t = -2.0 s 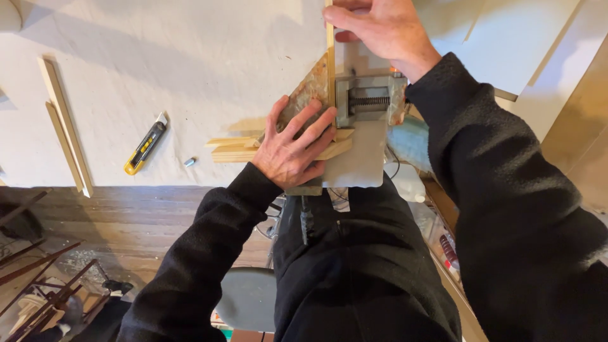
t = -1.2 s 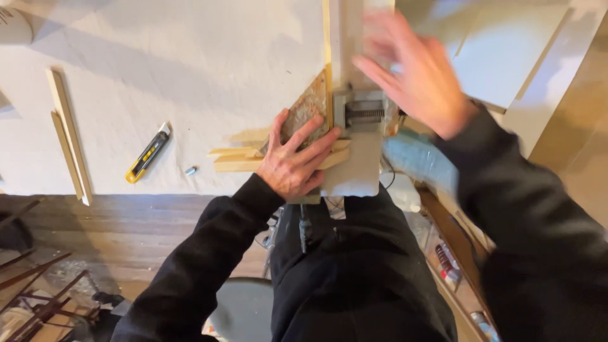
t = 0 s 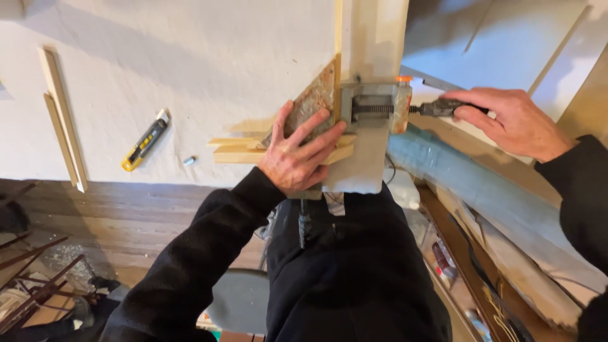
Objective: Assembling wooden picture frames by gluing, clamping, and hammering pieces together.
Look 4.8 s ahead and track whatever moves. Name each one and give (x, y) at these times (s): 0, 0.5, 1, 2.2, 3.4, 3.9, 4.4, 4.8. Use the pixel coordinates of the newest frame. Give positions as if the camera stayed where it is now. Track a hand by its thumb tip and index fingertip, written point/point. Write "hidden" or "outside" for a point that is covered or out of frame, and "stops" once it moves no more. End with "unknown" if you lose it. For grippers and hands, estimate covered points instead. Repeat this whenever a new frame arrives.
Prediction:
short mitered wooden frame strip: (255, 155) (253, 155) (250, 154) hidden (268, 159) (265, 162) (258, 163) (255, 165)
rusty triangular plate: (315, 100) (315, 99) (312, 98) (315, 78) (296, 127) stops
black clamp screw handle: (451, 108) (448, 112) (442, 110) (433, 101) hidden hidden hidden hidden
left hand: (320, 170)/(335, 142) (316, 170)/(331, 142) (315, 168)/(329, 140) (303, 160)/(318, 129) (217, 146)/(232, 131) (220, 149)/(235, 140) (226, 148)/(239, 137) (225, 149)/(239, 139)
right hand: (458, 111)/(449, 91) (446, 126)/(450, 103) (431, 129)/(431, 100) (313, 214)/(281, 217) (270, 177)/(320, 160) (275, 181)/(314, 165) (275, 185)/(308, 167) (274, 187)/(306, 169)

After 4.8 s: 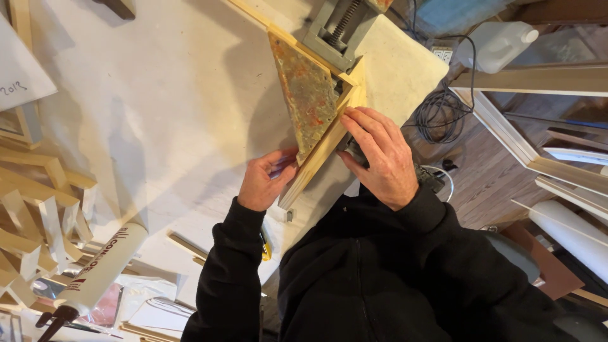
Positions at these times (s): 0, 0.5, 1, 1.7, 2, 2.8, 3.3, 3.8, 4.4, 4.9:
short mitered wooden frame strip: (318, 157) (322, 158) (320, 161) (331, 148) (322, 154) (327, 149) (315, 157) (317, 156) (316, 157) (315, 149)
black clamp screw handle: hidden hidden hidden hidden hidden hidden hidden (428, 175) (423, 181) (419, 164)
left hand: (295, 168)/(298, 150) (294, 170)/(296, 152) (294, 174)/(296, 156) (293, 178)/(293, 161) (294, 178)/(295, 162) (291, 178)/(292, 161) (289, 179)/(289, 161) (289, 180)/(288, 163) (287, 179)/(288, 162) (290, 170)/(293, 151)
right hand: (346, 157)/(344, 117) (347, 160)/(346, 119) (347, 161)/(349, 116) (363, 126)/(378, 81) (379, 129)/(388, 81) (361, 110)/(369, 87) (369, 118)/(365, 102) (412, 177)/(424, 149) (422, 169)/(409, 179) (410, 168)/(409, 150)

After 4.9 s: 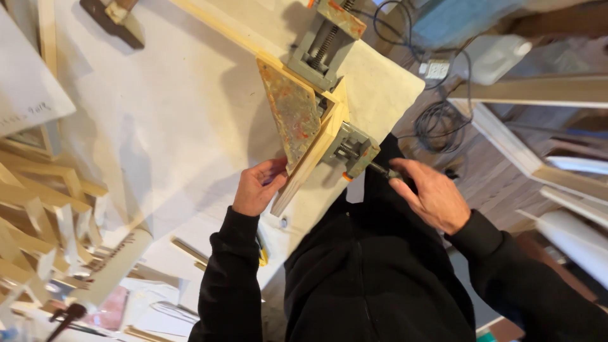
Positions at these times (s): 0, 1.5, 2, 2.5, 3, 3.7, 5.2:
black clamp screw handle: (404, 178) (413, 172) (406, 190) stops
small metal strip of brad nails: (283, 222) (283, 222) (283, 222) (313, 231) (340, 277) hidden (296, 204)
left hand: (284, 179)/(288, 161) (416, 155)/(422, 161) (305, 212)/(284, 217) (318, 231)/(313, 224) (343, 282)/(339, 268) (347, 299)/(349, 285) (337, 245)/(327, 242)
right hand: (396, 181)/(396, 165) outside (392, 45)/(377, 35) (365, 234)/(344, 222) (348, 283)/(334, 286) (355, 291)/(340, 294) (368, 228)/(361, 225)

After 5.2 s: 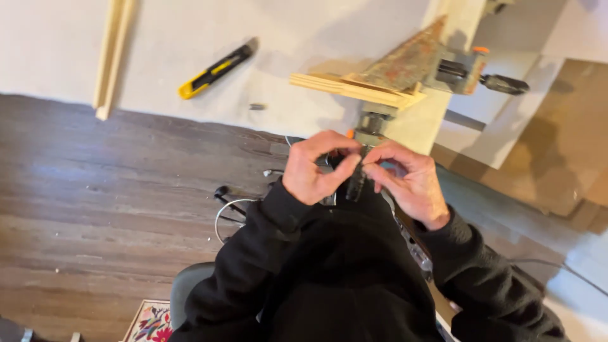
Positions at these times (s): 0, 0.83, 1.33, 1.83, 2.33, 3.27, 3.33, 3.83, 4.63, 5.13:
wooden-handled hammer: hidden hidden hidden hidden (486, 132) (471, 133) (470, 134) (479, 132) (511, 144) (490, 142)
left hand: (350, 152)/(351, 140) (432, 97)/(432, 94) (428, 99)/(432, 92) (430, 94)/(431, 91) (423, 98)/(426, 94) (421, 98)/(423, 91) (421, 98)/(423, 90) (419, 95)/(422, 90) (414, 94)/(418, 75) (398, 91)/(414, 32)
right hand: (369, 168)/(367, 161) (442, 94)/(441, 87) (525, 11)/(520, 10) unknown

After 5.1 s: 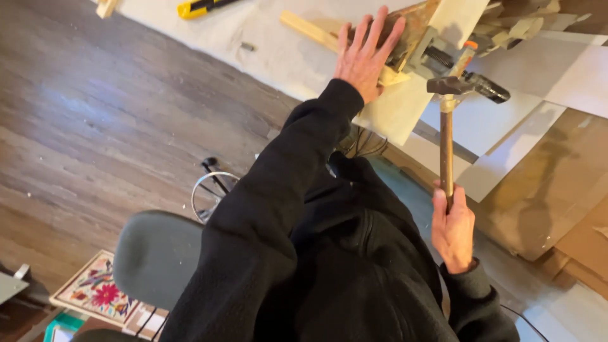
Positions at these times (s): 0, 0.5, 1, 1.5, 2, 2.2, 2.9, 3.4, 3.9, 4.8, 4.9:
black clamp screw handle: (488, 88) (488, 88) (488, 88) (488, 88) (488, 88) (488, 88) (488, 88) (488, 88) (486, 93) (506, 106) (505, 99)
black clamp screw handle: hidden hidden hidden hidden hidden hidden hidden (334, 147) (330, 153) (336, 161) (336, 162)
wooden-handled hammer: (447, 143) (451, 123) (446, 128) (444, 124) (455, 127) (450, 123) outside outside stops
left hand: (385, 83)/(405, 15) (387, 86)/(408, 18) (387, 87)/(408, 17) (383, 86)/(404, 19) (381, 88)/(400, 21) (380, 86)/(401, 19) (389, 100)/(384, 26) (346, 157)/(330, 142) (347, 152)/(336, 163) (339, 169)/(332, 162) (331, 168)/(335, 165)
right hand: (445, 191)/(445, 183) (432, 173)/(435, 168) (439, 173)/(442, 167) (429, 173)/(435, 170) (442, 173)/(440, 169) (433, 169)/(436, 165) (454, 33)/(465, 11) outside (469, 114)/(486, 118) (515, 100)/(508, 123) (513, 103)/(504, 114)

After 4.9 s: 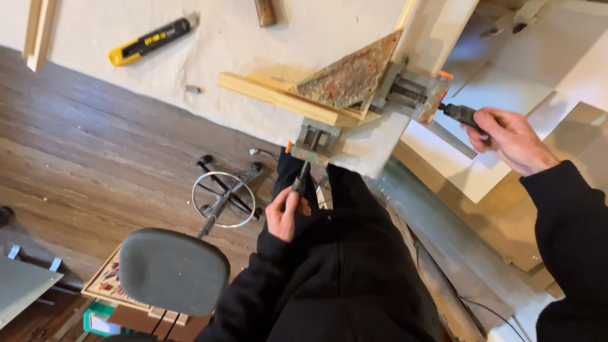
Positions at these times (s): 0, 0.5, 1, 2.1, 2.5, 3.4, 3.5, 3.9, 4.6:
long thin wooden frame strip: (405, 21) (405, 21) (405, 21) (405, 21) (405, 4) (469, 286) (455, 317) outside (102, 122)
short mitered wooden frame strip: (283, 100) (283, 100) (283, 100) (283, 100) (283, 100) (222, 227) (211, 255) (193, 320) hidden
rusty triangular plate: (353, 77) (353, 77) (353, 77) (353, 29) (305, 17) stops
black clamp screw handle: (467, 117) (470, 115) (469, 116) (461, 105) hidden hidden hidden hidden hidden
left hand: (295, 194)/(300, 188) (294, 189)/(301, 181) (281, 185)/(299, 187) (341, 76)/(318, 16) (332, 85)/(322, 32) (310, 235)/(284, 216) (298, 266)/(267, 268) (288, 314)/outside (63, 203)/outside
right hand: (478, 116)/(471, 127) (475, 119)/(471, 111) (466, 121)/(488, 113) (462, 71)/(483, 57) (394, 19)/(414, 13) (345, 205)/(380, 141) (342, 224)/(366, 172) (428, 273)/(360, 224) (268, 241)/(262, 244)

